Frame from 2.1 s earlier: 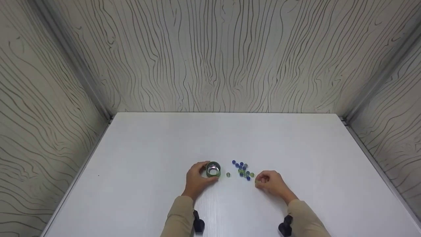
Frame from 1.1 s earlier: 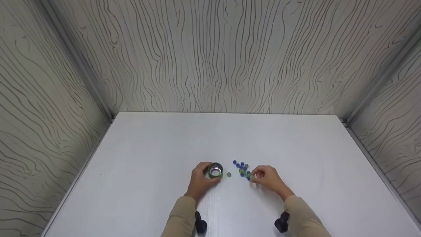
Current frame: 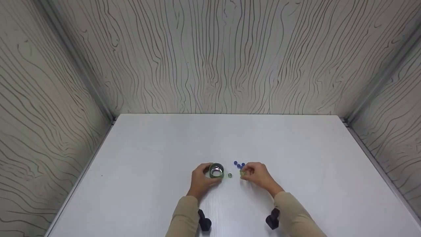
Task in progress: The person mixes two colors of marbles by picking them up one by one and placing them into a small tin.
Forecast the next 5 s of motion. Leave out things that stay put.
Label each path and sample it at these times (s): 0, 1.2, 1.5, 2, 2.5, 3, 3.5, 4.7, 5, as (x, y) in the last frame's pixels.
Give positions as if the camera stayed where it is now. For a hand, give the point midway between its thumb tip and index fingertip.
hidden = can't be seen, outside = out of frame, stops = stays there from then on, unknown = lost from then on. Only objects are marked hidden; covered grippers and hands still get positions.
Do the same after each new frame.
yellow-green glass marble: (241, 174) (228, 170) (225, 169) (221, 168) (221, 169) (221, 169) (220, 170) hidden hidden
right hand: (247, 180) (233, 175) (230, 175) (226, 174) (225, 175) (225, 176) (224, 176) (227, 177) (230, 177)

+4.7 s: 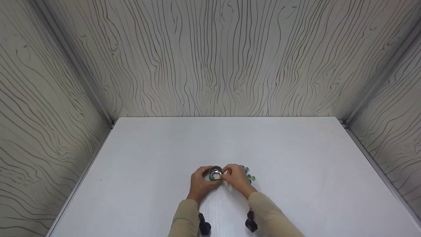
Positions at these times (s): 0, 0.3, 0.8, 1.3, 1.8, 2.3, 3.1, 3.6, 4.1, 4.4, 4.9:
right hand: (227, 179) (229, 179) (233, 181) (233, 183) (234, 182) (234, 183) (234, 182) (234, 182) (235, 181) stops

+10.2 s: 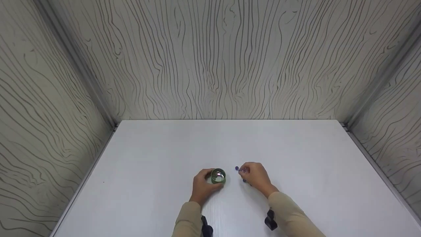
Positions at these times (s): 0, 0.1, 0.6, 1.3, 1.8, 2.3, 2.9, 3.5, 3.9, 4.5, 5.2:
right hand: (244, 178) (246, 178) (251, 177) (259, 181) (260, 184) (261, 186) (261, 186) (261, 186) (261, 186) (261, 185) (259, 183)

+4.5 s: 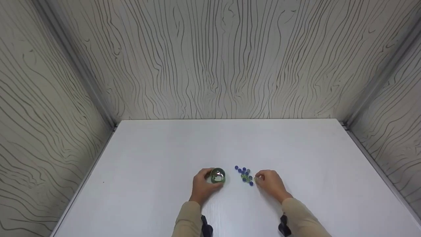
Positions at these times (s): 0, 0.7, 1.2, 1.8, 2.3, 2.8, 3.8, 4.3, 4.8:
yellow-green glass marble: (255, 178) (254, 175) (251, 175) (246, 175) (244, 175) (240, 175) (232, 175) (229, 175) (227, 173)
right hand: (261, 184) (259, 183) (256, 181) (252, 181) (248, 182) (244, 181) (238, 182) (235, 180) (232, 180)

